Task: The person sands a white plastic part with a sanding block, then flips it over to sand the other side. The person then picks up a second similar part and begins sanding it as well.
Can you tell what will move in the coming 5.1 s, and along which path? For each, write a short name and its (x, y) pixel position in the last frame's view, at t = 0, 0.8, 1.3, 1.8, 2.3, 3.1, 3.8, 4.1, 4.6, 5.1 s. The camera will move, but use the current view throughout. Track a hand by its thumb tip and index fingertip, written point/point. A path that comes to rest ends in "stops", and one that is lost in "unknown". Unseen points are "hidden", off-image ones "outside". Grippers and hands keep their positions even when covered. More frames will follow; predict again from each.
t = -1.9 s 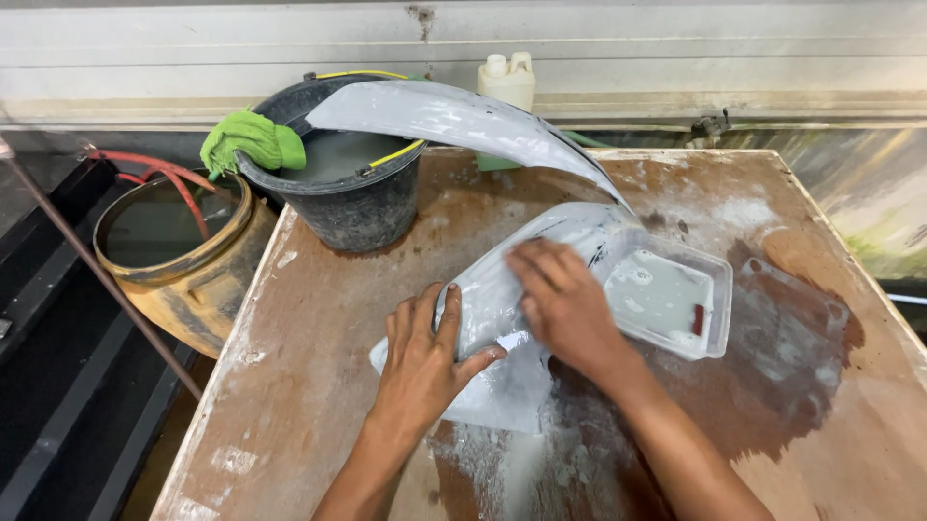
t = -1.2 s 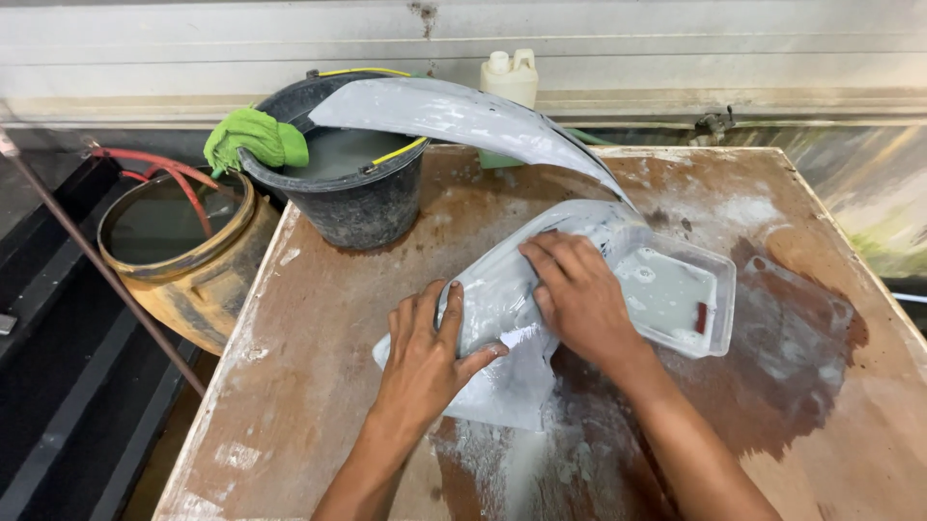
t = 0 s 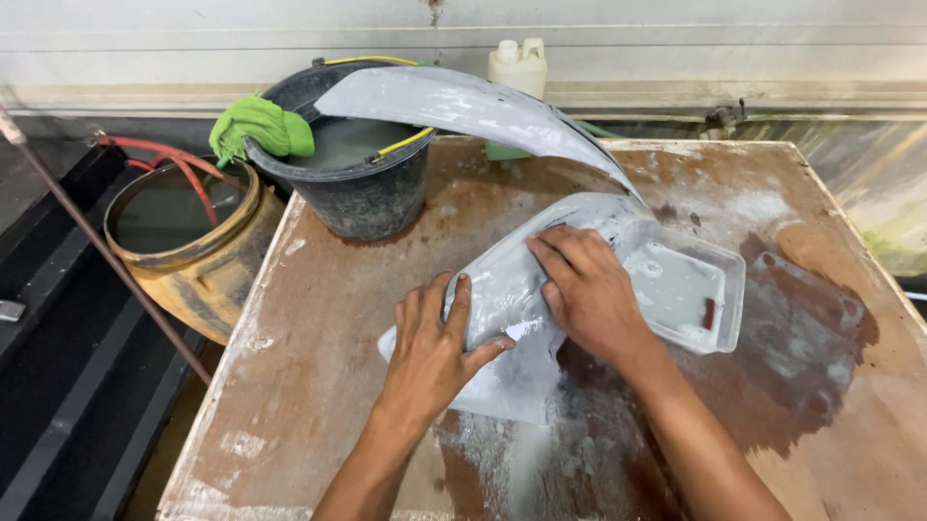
small dark sanding block: (549, 234) (533, 248) (508, 260) (543, 241) (536, 247) (516, 258) (564, 229) (549, 239) (580, 219) (557, 231)
right hand: (548, 271)/(528, 238) (530, 278)/(511, 255) (511, 295)/(486, 274) (543, 270)/(519, 250) (535, 280)/(508, 258) (516, 295)/(492, 273) (560, 259)/(541, 236) (550, 265)/(525, 251) (576, 246)/(560, 223) (554, 257)/(536, 239)

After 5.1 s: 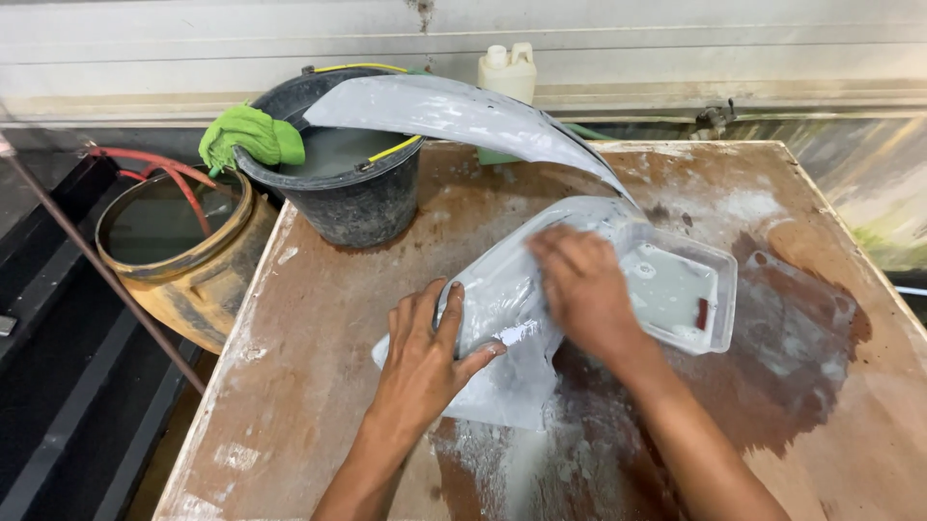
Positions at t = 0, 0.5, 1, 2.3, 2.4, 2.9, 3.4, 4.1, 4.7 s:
small dark sanding block: (547, 236) (515, 261) (496, 274) (499, 274) (539, 247) (558, 234) (545, 255) (553, 247) (537, 272)
right hand: (545, 262)/(527, 243) (512, 294)/(490, 279) (497, 312)/(473, 294) (506, 312)/(478, 295) (538, 276)/(517, 262) (557, 264)/(538, 239) (546, 288)/(521, 271) (553, 280)/(533, 259) (539, 307)/(517, 286)

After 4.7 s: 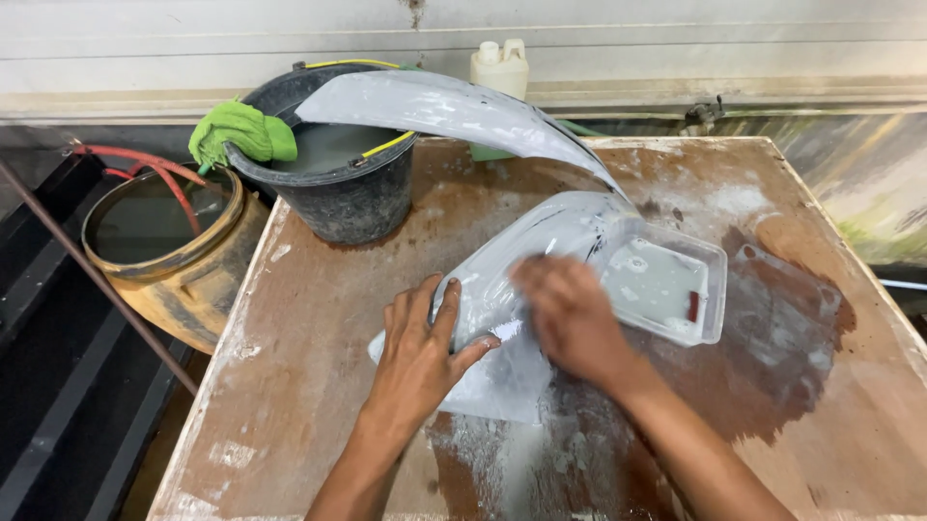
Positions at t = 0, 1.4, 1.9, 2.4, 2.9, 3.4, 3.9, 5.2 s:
small dark sanding block: (532, 266) (511, 264) (543, 233) (568, 220) (566, 237) (546, 270) (527, 310) (578, 245)
right hand: (534, 301)/(511, 280) (512, 301)/(487, 282) (543, 264)/(521, 245) (567, 251)/(545, 225) (560, 273)/(540, 242) (543, 309)/(518, 282) (532, 357)/(506, 325) (578, 284)/(555, 250)

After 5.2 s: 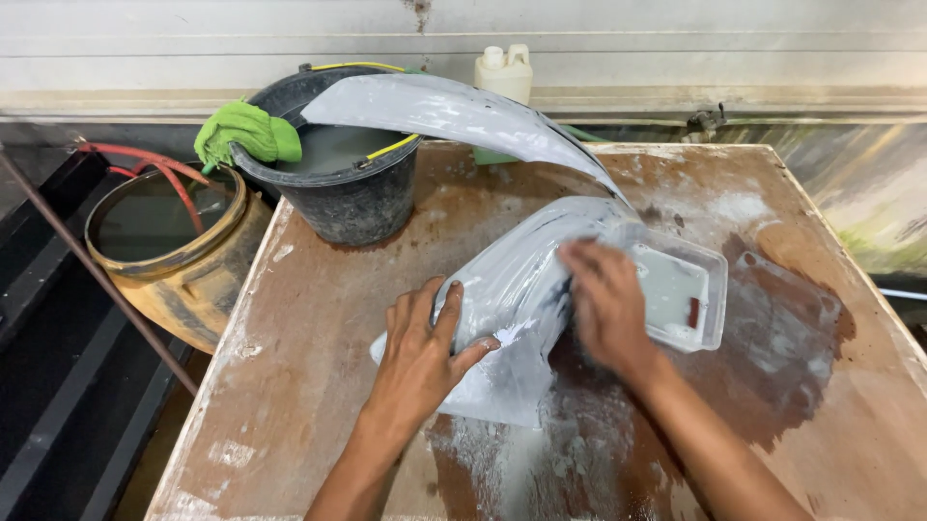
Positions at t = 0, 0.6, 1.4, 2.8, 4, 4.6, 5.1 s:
grey-white forked plastic fairing: (500, 291) (497, 288) (500, 292) (501, 289) (548, 260) (557, 248) (557, 242)
small dark sanding block: (581, 247) (519, 285) (561, 227) (555, 249) hidden hidden hidden
left hand: (493, 344)/(460, 288) (491, 342)/(458, 286) (493, 343)/(461, 289) (493, 342)/(459, 283) (517, 280)/(482, 237) (375, 147)/(405, 160) (419, 109)/(437, 107)
right hand: (580, 286)/(557, 252) (520, 333)/(494, 300) (561, 259)/(538, 234) (557, 282)/(528, 264) (609, 251)/(608, 261) (612, 252)/(610, 255) (607, 264)/(598, 252)

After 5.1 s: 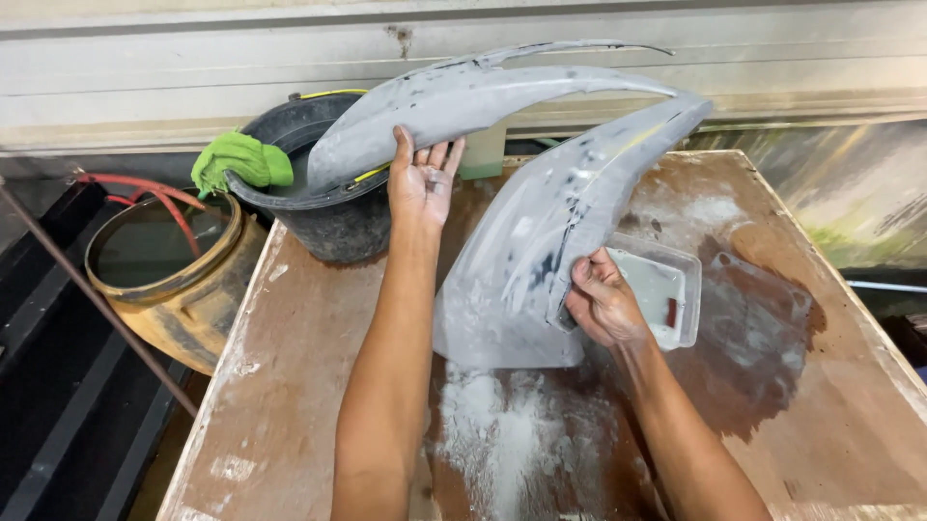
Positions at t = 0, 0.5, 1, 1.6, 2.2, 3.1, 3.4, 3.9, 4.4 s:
grey-white forked plastic fairing: (533, 243) (585, 212) (490, 233) (471, 260) (480, 263) (476, 250) stops
small dark sanding block: hidden hidden hidden hidden hidden (594, 284) (500, 283) stops
left hand: (396, 123)/(415, 120) (391, 113)/(415, 104) (284, 311)/(309, 267) (310, 320)/(326, 297) (467, 273)/(461, 259) (473, 264)/(416, 226) (466, 251)/(458, 218) (470, 272)/(480, 231) (455, 237)/(490, 211)
right hand: (582, 262)/(573, 251) (650, 209)/(652, 212) (526, 172)/(524, 181) (486, 201)/(485, 209) (496, 208)/(494, 217) (591, 291)/(586, 279) (499, 305)/(485, 288) (487, 313)/(480, 290) (494, 311)/(484, 288)

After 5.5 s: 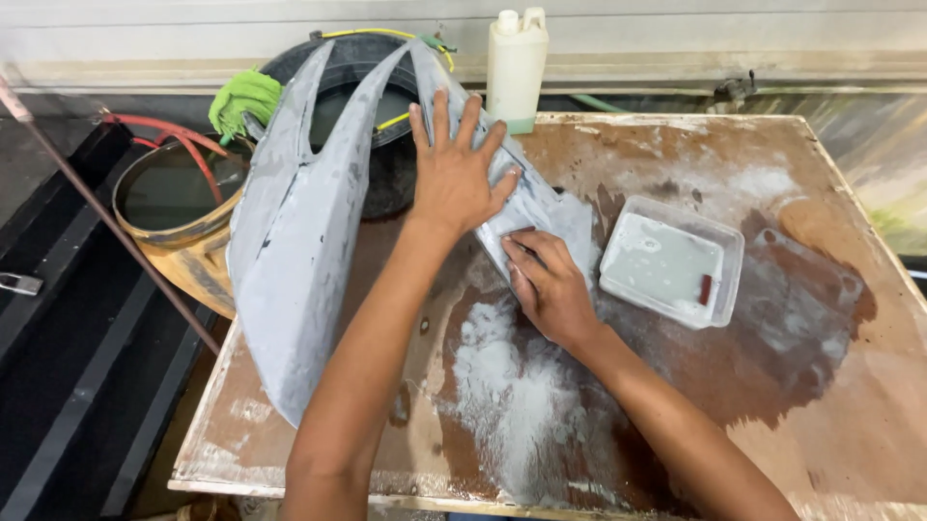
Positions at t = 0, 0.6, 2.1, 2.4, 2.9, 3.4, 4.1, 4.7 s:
small dark sanding block: (519, 240) (523, 265) (529, 276) (522, 251) (534, 269) (533, 271) (530, 252) (527, 238)
left hand: (517, 170)/(499, 123) (512, 168)/(500, 126) (508, 175)/(465, 121) (506, 171)/(474, 118) (510, 170)/(472, 107) (507, 171)/(476, 114) (507, 153)/(467, 98) (516, 159)/(501, 121)
right hand: (512, 269)/(502, 242) (516, 298)/(503, 264) (524, 298)/(514, 279) (513, 274)/(505, 254) (529, 300)/(519, 271) (530, 301)/(520, 273) (524, 280)/(513, 252) (520, 265)/(513, 237)

